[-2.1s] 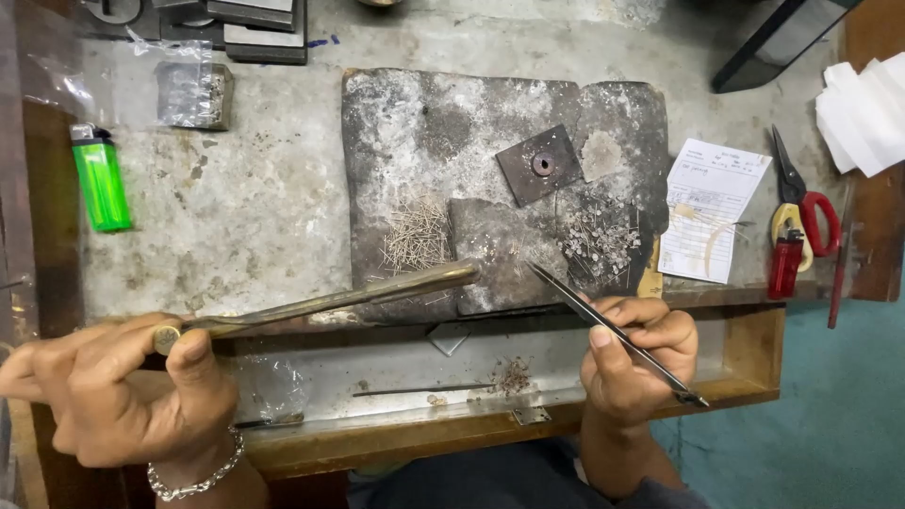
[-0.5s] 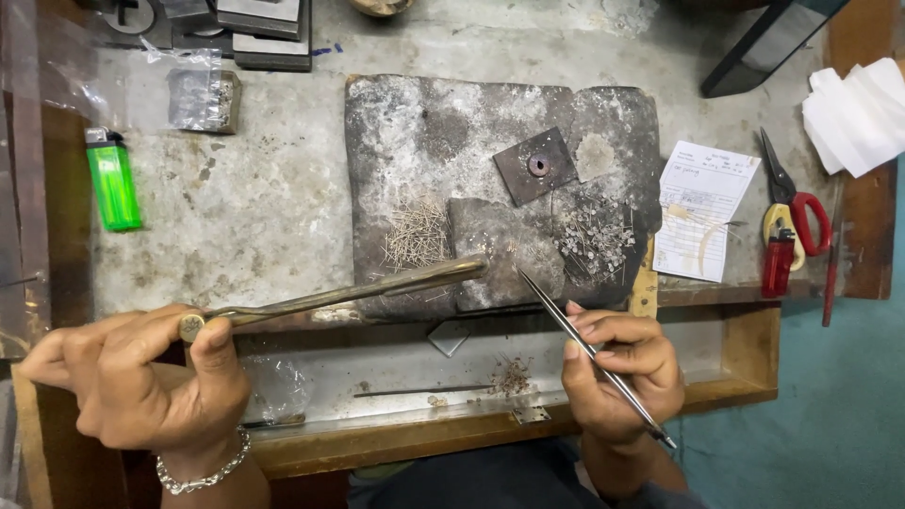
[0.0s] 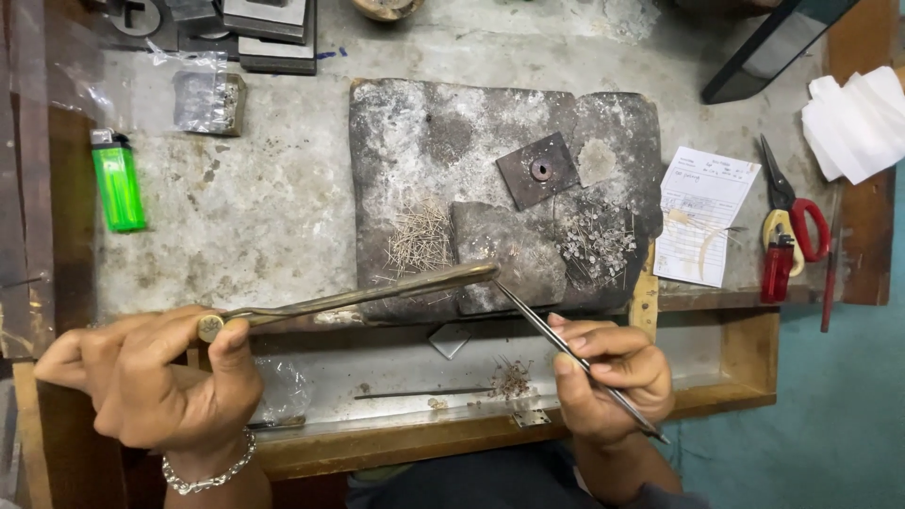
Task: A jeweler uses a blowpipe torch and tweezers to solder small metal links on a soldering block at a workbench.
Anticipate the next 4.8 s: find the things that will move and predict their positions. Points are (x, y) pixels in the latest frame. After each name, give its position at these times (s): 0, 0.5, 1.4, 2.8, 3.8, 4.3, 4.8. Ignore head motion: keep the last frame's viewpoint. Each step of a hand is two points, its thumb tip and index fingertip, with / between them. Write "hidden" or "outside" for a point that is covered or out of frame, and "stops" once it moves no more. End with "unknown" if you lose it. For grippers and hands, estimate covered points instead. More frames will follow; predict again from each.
brass blowpipe torch: (351, 297) (348, 292) (350, 294) (350, 294) (337, 293) (328, 288) (324, 289)
metal tweezers: (583, 362) (585, 325) (583, 324) (585, 320) (552, 369) (557, 370) (570, 345)
left hand: (236, 315)/(207, 324) (228, 312)/(201, 321) (230, 312)/(203, 321) (226, 307)/(202, 322) (208, 320)/(181, 332) (197, 317)/(175, 328) (190, 322)/(170, 330)
right hand: (563, 362)/(602, 377) (571, 324)/(601, 330) (568, 322)/(597, 326) (571, 318)/(598, 324) (529, 368)/(566, 376) (531, 359)/(564, 376) (551, 339)/(587, 346)

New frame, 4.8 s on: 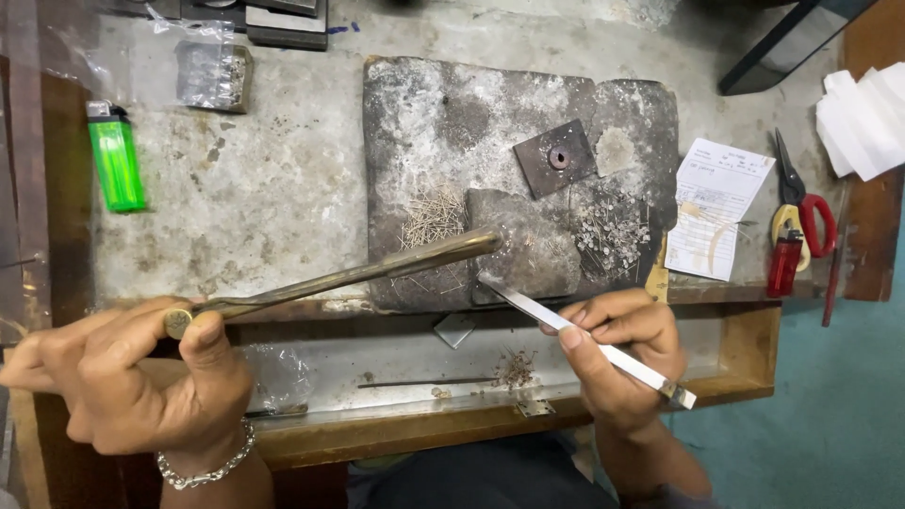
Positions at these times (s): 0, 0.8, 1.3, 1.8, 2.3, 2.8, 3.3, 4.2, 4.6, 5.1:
brass blowpipe torch: (337, 279) (321, 277) (326, 273) (336, 272) (360, 275) (355, 281) stops
metal tweezers: (585, 339) (616, 260) (614, 337) (624, 351) (610, 334) (595, 318) stops
left hand: (201, 311)/(178, 319) (176, 318)/(152, 322) (185, 311)/(166, 315) (204, 309)/(174, 314) (244, 304)/(205, 303) (231, 298)/(201, 307) (240, 298)/(211, 306) (240, 298)/(213, 304) (236, 299)/(211, 311) (233, 300)/(204, 309)
right hand: (566, 333)/(603, 340) (572, 252)/(605, 257) (559, 334)/(603, 333) (581, 345)/(620, 353) (589, 338)/(631, 347) (586, 316)/(621, 323) (584, 312)/(617, 318) stops

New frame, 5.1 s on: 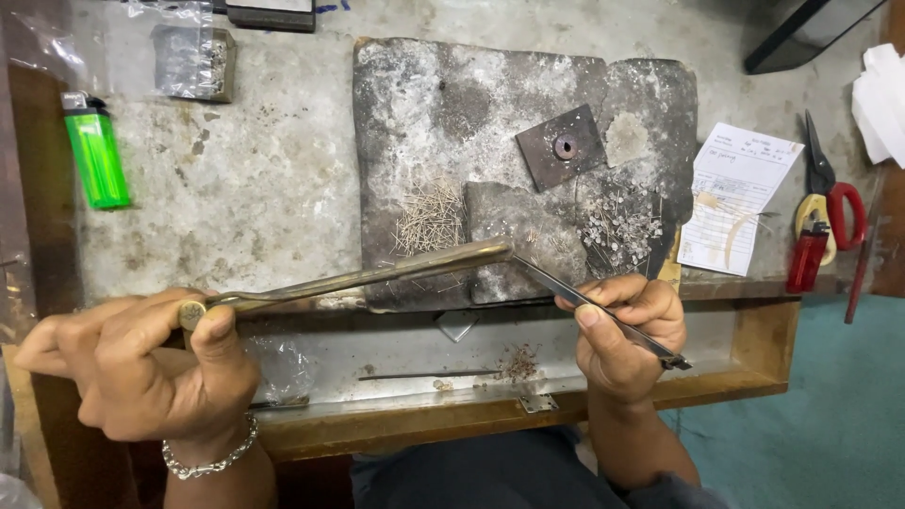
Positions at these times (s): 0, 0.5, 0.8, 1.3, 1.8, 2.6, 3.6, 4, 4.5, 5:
brass blowpipe torch: (349, 280) (328, 273) (311, 267) (311, 265) (314, 273) (322, 284) (359, 285) stops
metal tweezers: (601, 311) (598, 311) (620, 314) (626, 306) (624, 306) (634, 325) (609, 348) (601, 316) stops
left hand: (216, 304)/(189, 311) (184, 311)/(168, 310) (164, 311)/(148, 315) (169, 304)/(153, 316) (169, 313)/(154, 323) (181, 315)/(163, 323) (241, 312)/(202, 312) (223, 304)/(201, 313) (227, 303)/(204, 310) (236, 302)/(209, 306)
right hand: (586, 311)/(621, 315) (588, 311)/(625, 316) (613, 314)/(646, 319) (617, 306)/(650, 313) (613, 306)/(650, 313) (618, 329)/(658, 335) (587, 350)/(629, 365) (591, 317)/(627, 327) (584, 322)/(624, 333) (580, 321)/(619, 328)

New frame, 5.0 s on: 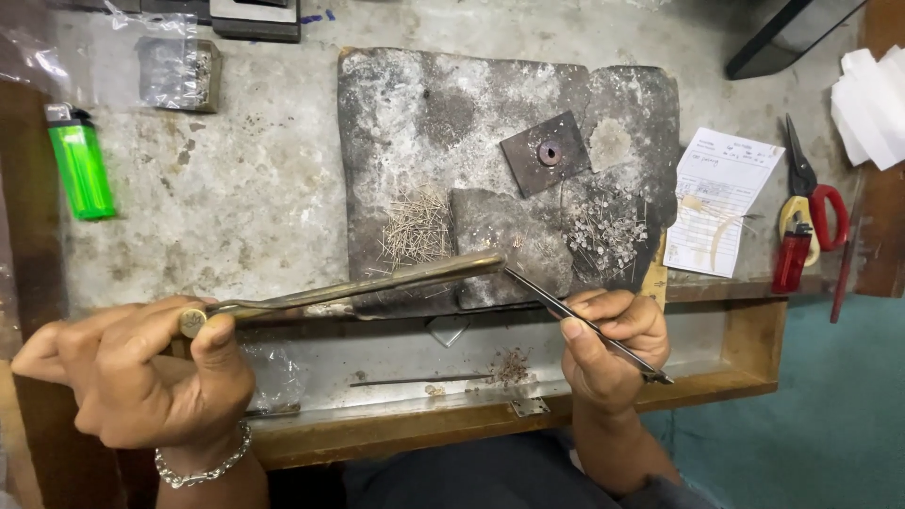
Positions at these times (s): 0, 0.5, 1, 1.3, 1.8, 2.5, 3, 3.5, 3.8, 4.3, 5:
metal tweezers: (587, 325) (586, 324) (588, 324) (588, 324) (601, 323) (608, 319) (613, 331) (609, 332) (604, 338) (593, 325) (589, 324)
left hand: (221, 311)/(194, 315) (217, 314)/(190, 315) (217, 310)/(193, 321) (216, 311)/(192, 321) (186, 317)/(174, 324) (191, 315)/(180, 319) (187, 312)/(177, 320) (198, 316)/(185, 322) (210, 314)/(193, 320) (213, 303)/(200, 314) (227, 304)/(203, 309)
right hand: (568, 324)/(606, 331) (569, 325)/(605, 330) (568, 325)/(604, 328) (569, 324)/(606, 330) (592, 327)/(626, 332) (596, 321)/(631, 329) (598, 333)/(635, 341) (594, 334)/(631, 342) (587, 339)/(625, 355) (579, 325)/(617, 335) (574, 323)/(611, 333)

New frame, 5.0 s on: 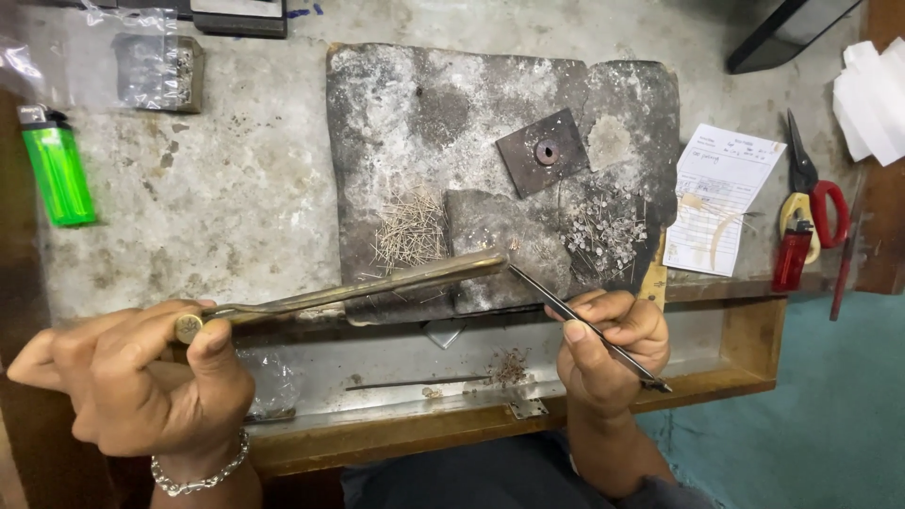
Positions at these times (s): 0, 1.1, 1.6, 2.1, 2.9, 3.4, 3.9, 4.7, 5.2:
brass blowpipe torch: (345, 291) (350, 292) (345, 293) (328, 300) (339, 300) (336, 301) (336, 300) (352, 296) (343, 290)
metal tweezers: (588, 328) (592, 328) (590, 327) (609, 322) (616, 331) (615, 339) (615, 338) (601, 354) (590, 327)
left hand: (213, 317)/(189, 321) (218, 316)/(192, 321) (197, 308)/(186, 327) (181, 322)/(166, 335) (204, 320)/(182, 325) (197, 326)/(177, 329) (193, 326)/(175, 330) (221, 317)/(193, 321) (209, 319)/(183, 322)
right hand: (573, 327)/(611, 338) (572, 325)/(611, 333) (573, 326)/(610, 336) (600, 322)/(632, 328) (600, 336)/(641, 342) (600, 341)/(641, 351) (600, 340)/(641, 349) (587, 361)/(626, 370) (573, 325)/(611, 336)

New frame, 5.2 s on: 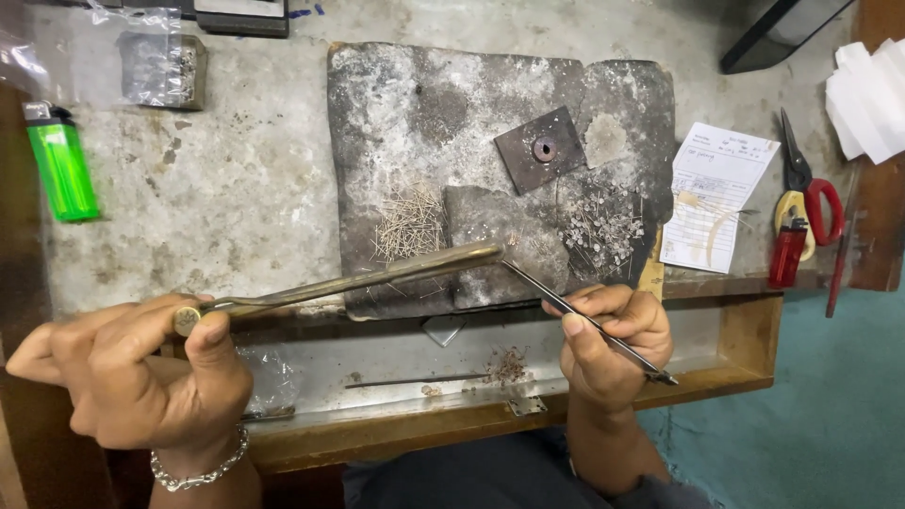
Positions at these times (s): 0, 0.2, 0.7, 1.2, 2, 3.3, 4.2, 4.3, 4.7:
metal tweezers: (588, 322) (589, 320) (590, 319) (590, 319) (607, 315) (585, 328) (586, 323) stops
left hand: (211, 311)/(185, 315) (192, 300)/(186, 313) (202, 304)/(189, 316) (200, 309)/(185, 315) (194, 310)/(175, 318) (201, 315)/(179, 319) stops
right hand: (571, 320)/(609, 331) (574, 318)/(609, 327) (573, 319)/(608, 326) (573, 318)/(608, 325) (593, 314)/(628, 323) (565, 327)/(605, 338) (564, 323)/(600, 329) stops

